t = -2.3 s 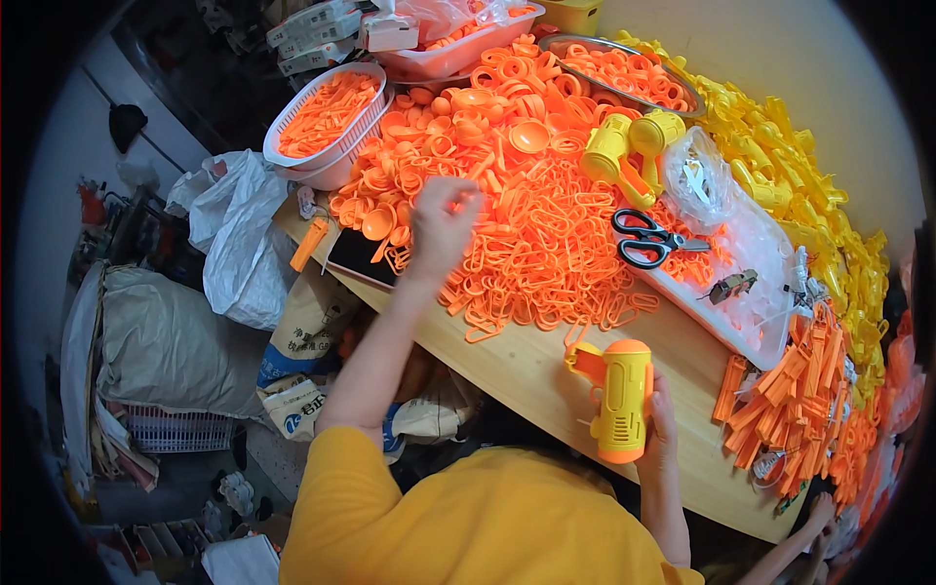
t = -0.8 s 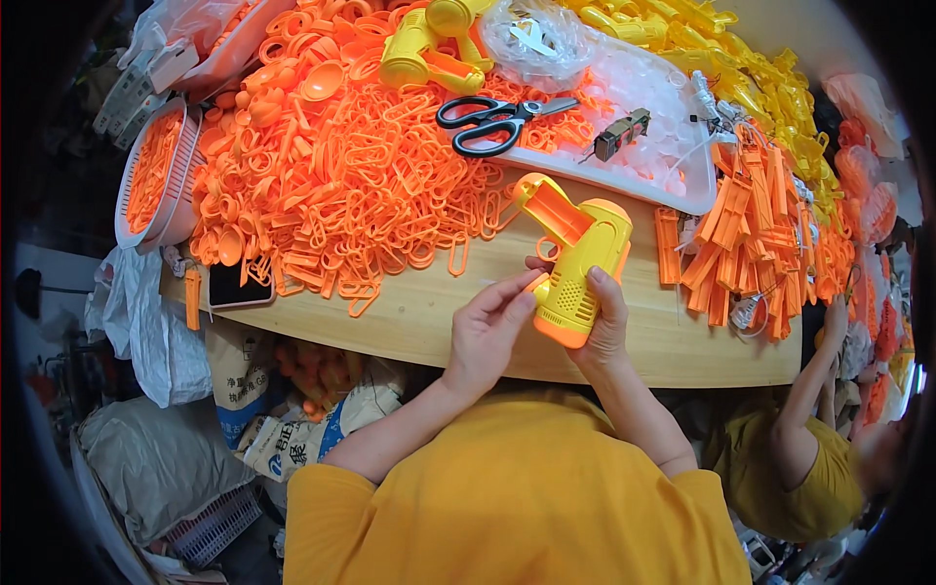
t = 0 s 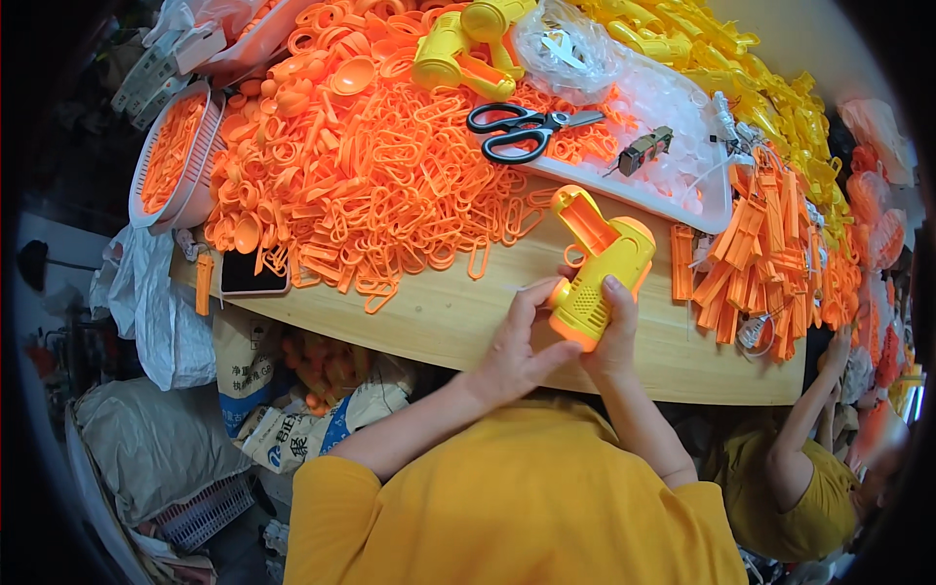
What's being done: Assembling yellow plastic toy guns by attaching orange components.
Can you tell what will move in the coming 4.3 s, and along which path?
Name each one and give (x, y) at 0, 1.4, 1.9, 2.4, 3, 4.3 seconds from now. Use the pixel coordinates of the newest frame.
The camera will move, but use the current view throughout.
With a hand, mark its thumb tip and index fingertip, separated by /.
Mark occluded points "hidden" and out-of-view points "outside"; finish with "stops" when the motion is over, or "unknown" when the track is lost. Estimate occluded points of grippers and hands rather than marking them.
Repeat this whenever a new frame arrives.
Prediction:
yellow toy gun with orange trim: (603, 278) (544, 309) stops
small orange collar: (559, 294) (574, 337) stops
orange oval label frame: hidden (473, 261) (468, 242) (517, 265) (547, 284) (553, 291)
small Bubble label plate: hidden (561, 58) (601, 45) (560, 264) (551, 285) (553, 291)
left hand: (573, 344)/(552, 280) (463, 269)/(465, 256) (455, 253)/(462, 236) (497, 267)/(504, 251) (516, 284)/(529, 267) (524, 294)/(535, 277)
right hand: (611, 279)/(593, 253) (565, 73)/(575, 66) (604, 51)/(587, 53) (579, 263)/(574, 251) (580, 294)/(568, 273) (584, 293)/(587, 267)

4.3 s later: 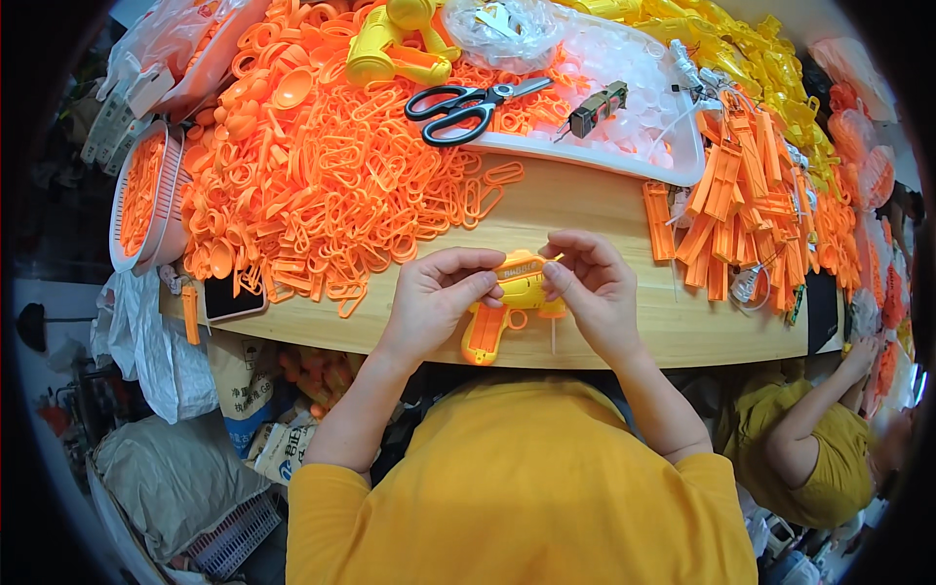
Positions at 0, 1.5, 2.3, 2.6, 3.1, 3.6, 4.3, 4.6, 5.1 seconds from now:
yellow toy gun with orange trim: (518, 288) (507, 283) (558, 283) (507, 310) (516, 286) stops
small orange collar: (551, 313) hidden (593, 310) (553, 316) (490, 324) stops
orange oval label frame: (519, 269) (503, 287) (519, 287) hidden hidden hidden hidden hidden hidden
small Bubble label plate: (519, 269) (503, 287) (519, 287) hidden hidden hidden hidden hidden hidden
orange oval label frame: hidden hidden hidden hidden (460, 209) (455, 193) (390, 174) (479, 192) (533, 238)
small Bubble label plate: hidden hidden hidden hidden hidden (490, 25) (513, 39) (524, 183) (535, 239)
left hand: (490, 276)/(499, 257) (483, 292)/(486, 258) (501, 285)/(506, 257) (476, 220)/(470, 207) (460, 219)/(456, 213) (453, 215)/(445, 211) (388, 189)/(382, 169) (451, 202)/(454, 184) (500, 250)/(505, 229)
right hand: (552, 266)/(552, 239) (526, 282)/(541, 270) (573, 327)/(609, 223) (506, 338)/(476, 279) (496, 210)/(496, 183) (495, 33)/(503, 32) (526, 23)/(525, 20) (546, 172)/(551, 155) (570, 234)/(566, 221)

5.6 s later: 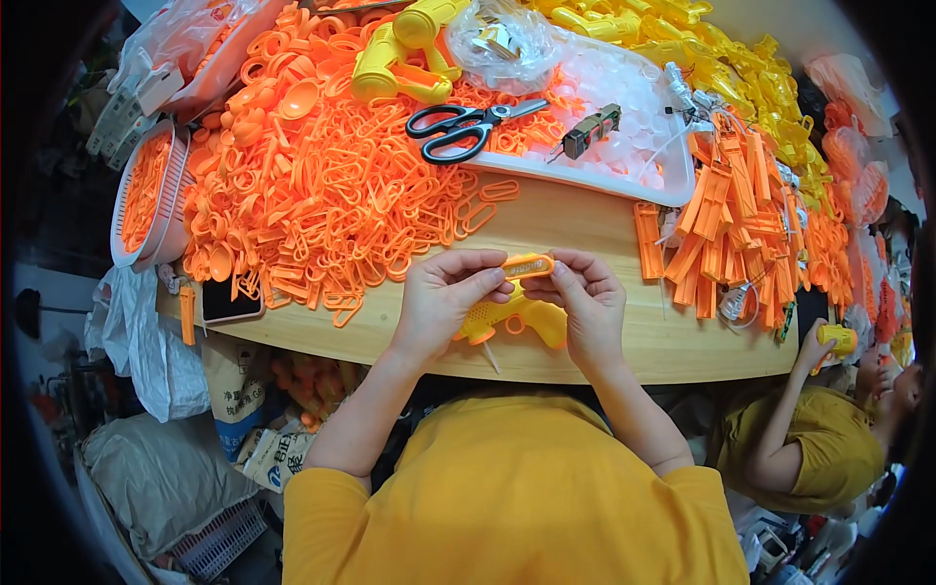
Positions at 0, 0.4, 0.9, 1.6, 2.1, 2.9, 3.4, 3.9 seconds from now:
yellow toy gun with orange trim: (512, 310) (512, 310) (512, 310) (521, 292) (519, 292) (512, 288) (292, 394) hidden
orange oval label frame: (528, 266) (526, 267) (529, 274) (521, 284) (519, 287) (516, 284) hidden hidden
small Bubble label plate: (528, 268) (525, 268) (529, 274) (521, 284) (519, 287) (516, 284) hidden hidden
left hand: (494, 271)/(500, 255) (496, 272)/(501, 256) (516, 281)/(533, 271) (511, 299)/(510, 282) (509, 302)/(509, 283) (508, 307)/(501, 259) (290, 391)/(272, 352) (444, 31)/(416, 1)
right hand: (561, 264)/(550, 256) (560, 267)/(553, 253) (548, 299)/(569, 273) (546, 286)/(541, 253) (533, 277)/(539, 262) (534, 276)/(544, 261) (546, 270)/(547, 264) (535, 281)/(537, 272)

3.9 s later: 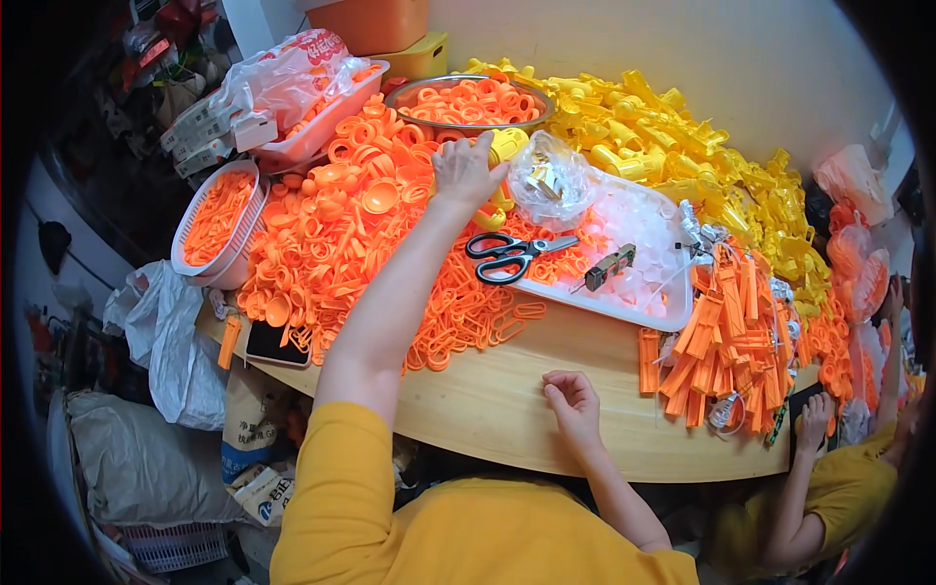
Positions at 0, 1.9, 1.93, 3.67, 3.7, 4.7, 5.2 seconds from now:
yellow toy gun body: (502, 149) (610, 410) (611, 412) (520, 471) (520, 472) (538, 432) (523, 395)
left hand: (505, 165)/(486, 132) (512, 389)/(510, 359) (514, 397)/(516, 366) (509, 447)/(534, 433) (508, 447)/(534, 432) (512, 353)/(517, 346) (398, 213)/(393, 204)
right hand: (549, 387)/(552, 380) (615, 391)/(611, 370) (613, 393)/(610, 372) (501, 487)/(494, 450) (500, 487)/(493, 452) (531, 460)/(535, 405) (508, 427)/(531, 378)

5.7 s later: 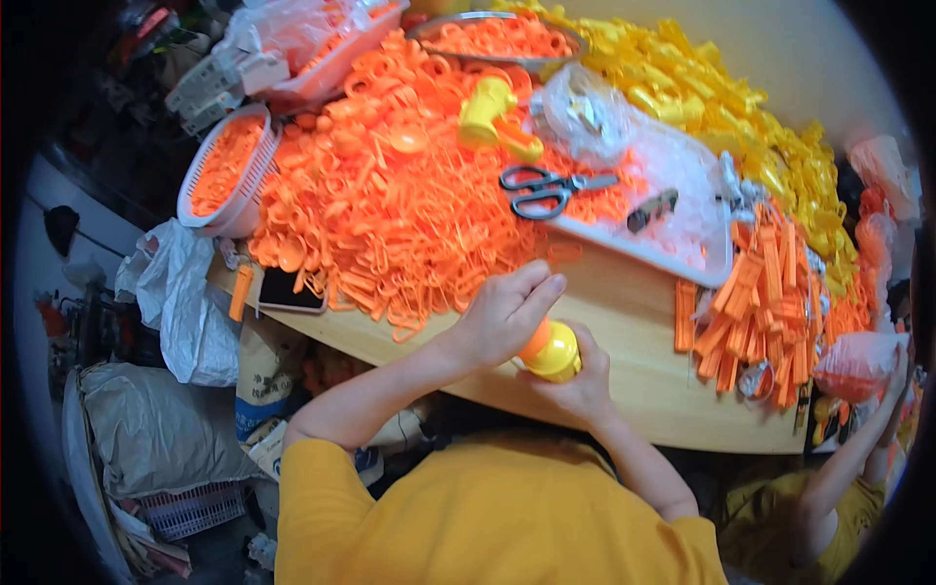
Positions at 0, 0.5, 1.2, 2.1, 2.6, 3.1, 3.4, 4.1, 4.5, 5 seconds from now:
yellow toy gun body: (553, 352) (531, 368) (530, 354) (560, 341) (567, 357) (556, 377) (560, 397) (556, 377) (567, 374) (579, 368)
orange nozzle ring: hidden hidden hidden hidden (553, 412) (550, 432) (562, 453) (552, 430) (560, 425) (566, 416)
orange dome cap: (534, 339) (534, 345) (534, 351) (572, 317) (588, 313) (571, 334) (568, 346) (571, 329) (584, 327) (601, 323)
small orange handle cap: hidden hidden hidden hidden (511, 299) (501, 335) (508, 366) (508, 325) (525, 317) (544, 305)
left hand: (556, 282)/(540, 305) (579, 325)/(559, 332) (430, 105)/(413, 98) (435, 117)/(431, 110) (510, 286)/(517, 276) (514, 282)/(511, 311) (527, 317)/(523, 340) (387, 304)/(377, 293) (376, 296)/(374, 282) (387, 301)/(393, 291)
right hand: (521, 371)/(552, 326) (505, 388)/(532, 346) (508, 373)/(537, 333) (537, 344)/(569, 307) (570, 332)/(564, 317) (562, 355)/(552, 338) (563, 367)/(545, 355) (569, 344)/(549, 342) (591, 334)/(558, 337) (615, 330)/(575, 331)

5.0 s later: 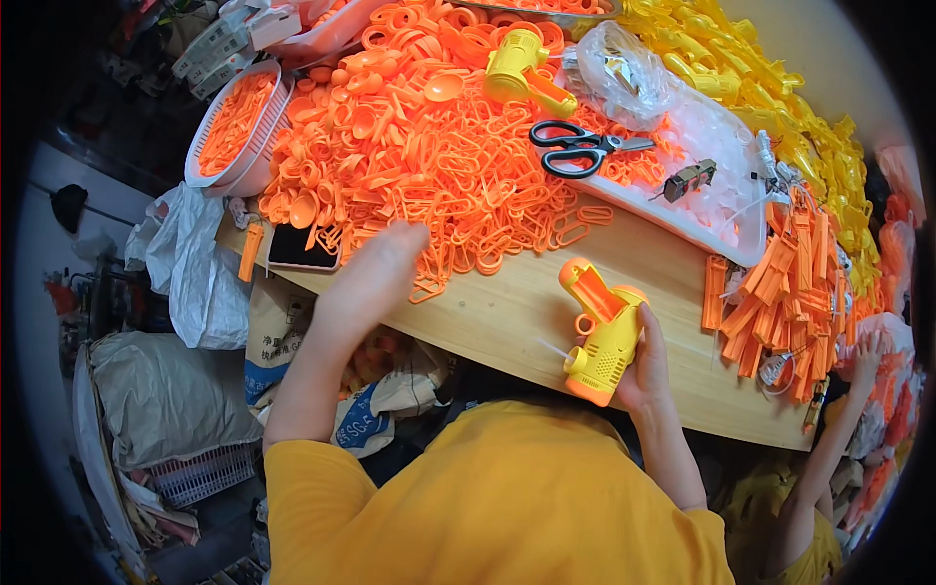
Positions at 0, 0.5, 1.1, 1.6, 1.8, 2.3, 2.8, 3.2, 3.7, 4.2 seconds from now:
yellow toy gun body: (604, 341) (615, 324) (578, 348) (569, 362) (563, 372) (602, 340) (619, 320) (621, 315) (622, 308) (637, 301)
orange nozzle ring: (588, 390) (591, 371) (609, 395) (605, 402) (595, 410) (613, 399) (619, 379) (616, 371) (612, 365) (618, 359)
orange dome cap: (630, 294) (644, 284) hidden hidden hidden (597, 285) (626, 264) (633, 260) (636, 254) (662, 249)
small orange handle cap: (572, 271) (590, 250) (505, 339) (516, 326) (521, 321) (532, 309) (559, 276) (568, 267) (570, 255) (592, 234)
orange top sight piece: hidden (486, 301) (580, 297) (590, 334) (578, 342) (628, 318) (651, 303) (654, 300) (656, 294) (674, 291)
left hand: (404, 259)/(411, 249) (482, 308)/(478, 291) (580, 302)/(592, 284) (587, 321)/(592, 321) (572, 320)/(590, 306) (488, 269)/(484, 261) (492, 261)/(482, 257) (490, 246)/(487, 255) (441, 137)/(430, 124) (440, 106)/(440, 49)
right hand: (645, 304)/(602, 301) (656, 315)/(619, 294) (624, 307)/(559, 326) (597, 323)/(550, 331) (579, 339)/(552, 329) (636, 323)/(591, 315) (658, 308)/(612, 297) (660, 304)/(615, 289) (660, 301)/(616, 284) (675, 298)/(634, 275)

